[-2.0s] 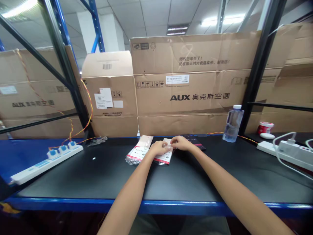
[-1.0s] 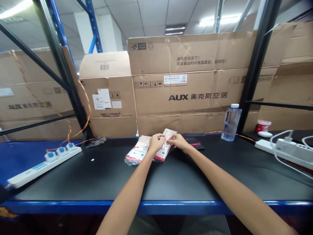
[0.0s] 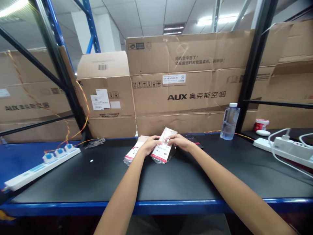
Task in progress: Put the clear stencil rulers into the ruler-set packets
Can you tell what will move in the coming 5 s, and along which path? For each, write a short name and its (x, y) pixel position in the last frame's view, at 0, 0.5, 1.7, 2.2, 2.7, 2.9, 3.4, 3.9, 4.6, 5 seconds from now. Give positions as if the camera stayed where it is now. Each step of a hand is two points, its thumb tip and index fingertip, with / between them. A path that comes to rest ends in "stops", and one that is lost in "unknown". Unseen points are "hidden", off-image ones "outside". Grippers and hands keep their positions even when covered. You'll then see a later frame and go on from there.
red and white ruler-set packet: (164, 146) (159, 143) (178, 156) (178, 156) (177, 157) (177, 162) (174, 168) (173, 167) (162, 164) (159, 164)
clear stencil ruler: hidden (176, 137) (169, 137) (162, 154) (162, 152) (162, 151) (166, 146) (170, 147) (176, 148) (177, 147)
left hand: (163, 144)/(163, 140) (157, 140)/(155, 139) (167, 147)/(170, 143) (161, 148)/(160, 145) (165, 148)/(163, 145) (163, 147)/(162, 144) (168, 152)/(167, 142) (171, 155)/(171, 147) (165, 155)/(167, 151) (161, 155)/(170, 152)
right hand: (168, 144)/(165, 142) (173, 132)/(173, 130) (170, 137)/(169, 134) (171, 141)/(169, 138) (175, 151)/(174, 149) (177, 158)/(175, 155) (168, 147)/(168, 144) (174, 146)/(174, 143) (177, 152)/(177, 148) (176, 151)/(178, 150)

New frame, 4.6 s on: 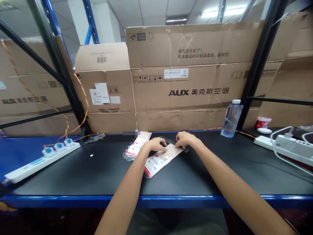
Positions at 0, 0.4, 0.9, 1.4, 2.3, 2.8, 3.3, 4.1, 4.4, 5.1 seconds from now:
red and white ruler-set packet: (161, 160) (159, 160) (159, 154) (160, 150) (160, 148) (159, 147) (162, 147) (162, 155) stops
red and white ruler-set packet: (138, 144) (138, 144) (138, 144) (138, 144) (138, 144) (140, 146) (146, 144) (158, 140) (163, 138) (160, 135)
left hand: (165, 151)/(167, 147) (161, 151)/(170, 148) (163, 144)/(160, 142) (162, 141)/(162, 139) (161, 139)/(160, 135) (149, 142)/(143, 135) unknown
right hand: (177, 148)/(177, 144) (176, 147)/(178, 146) (175, 145)/(176, 144) (174, 144)/(175, 143) (170, 142)/(170, 140) (166, 144)/(163, 144) (164, 146)/(162, 146) (161, 140)/(159, 134) (164, 137)/(163, 135) (170, 132)/(168, 131)

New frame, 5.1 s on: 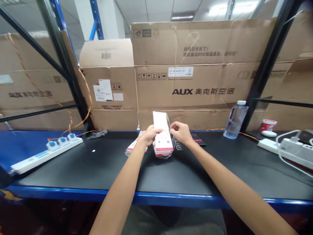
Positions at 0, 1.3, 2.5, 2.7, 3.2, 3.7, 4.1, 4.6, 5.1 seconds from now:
red and white ruler-set packet: (162, 133) (160, 134) (162, 136) (160, 133) (157, 132) (158, 133) (158, 134) (158, 139) (158, 139)
clear stencil ruler: hidden hidden (171, 129) (171, 129) (178, 140) (181, 142) stops
left hand: (165, 132)/(164, 130) (165, 126)/(163, 129) (164, 128)/(165, 130) (161, 124)/(161, 127) (158, 124)/(157, 127) (159, 125)/(158, 128) (159, 125)/(158, 129) (159, 132)/(159, 131) (159, 133)/(159, 132)
right hand: (172, 130)/(170, 130) (167, 132)/(167, 133) (166, 132)/(168, 135) (170, 127)/(170, 130) (176, 135)/(176, 134) (177, 137)/(179, 136) (175, 139)/(179, 138) stops

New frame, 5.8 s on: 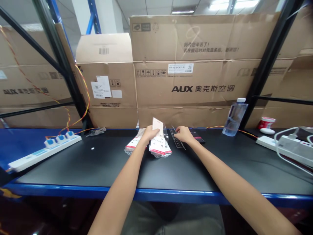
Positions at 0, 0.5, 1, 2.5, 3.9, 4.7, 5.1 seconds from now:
red and white ruler-set packet: (158, 136) (158, 138) (159, 145) stops
clear stencil ruler: (179, 138) (178, 137) (168, 126) (174, 136) (175, 138) stops
left hand: (159, 131)/(160, 130) (158, 133)/(156, 130) (158, 130)/(157, 128) (176, 143)/(174, 139) (166, 137)/(164, 138) (154, 135)/(154, 135) (154, 135)/(154, 135)

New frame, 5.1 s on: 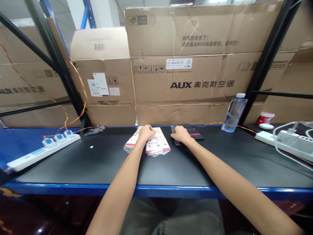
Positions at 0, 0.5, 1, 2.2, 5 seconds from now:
red and white ruler-set packet: (134, 140) (134, 140) (134, 140) (141, 139) (138, 135)
left hand: (153, 132)/(153, 132) (152, 134)/(151, 132) (150, 135)/(150, 131) (143, 136)/(141, 132) (144, 127)/(138, 127)
right hand: (172, 135)/(174, 132) (172, 135)/(173, 132) (163, 137)/(163, 135) (162, 139)/(162, 140) (160, 139)/(160, 133)

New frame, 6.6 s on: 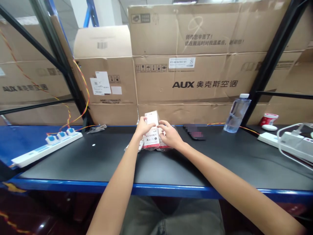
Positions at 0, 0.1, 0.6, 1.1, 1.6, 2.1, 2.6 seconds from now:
red and white ruler-set packet: (152, 131) (152, 131) (157, 133) (163, 130) (152, 126) (152, 135) (152, 135)
clear stencil ruler: hidden hidden hidden (169, 125) (173, 121) (173, 120) (168, 120)
left hand: (155, 125)/(148, 118) (157, 125)/(149, 118) (159, 121)/(162, 124) (161, 133)/(162, 130) (153, 128)/(152, 126) (156, 126)/(153, 125) (155, 125)/(155, 125)
right hand: (161, 134)/(156, 129) (161, 133)/(155, 129) (160, 128)/(159, 126) (164, 126)/(165, 124) (171, 121)/(171, 124) (173, 119)/(174, 119) (182, 112)/(174, 117)

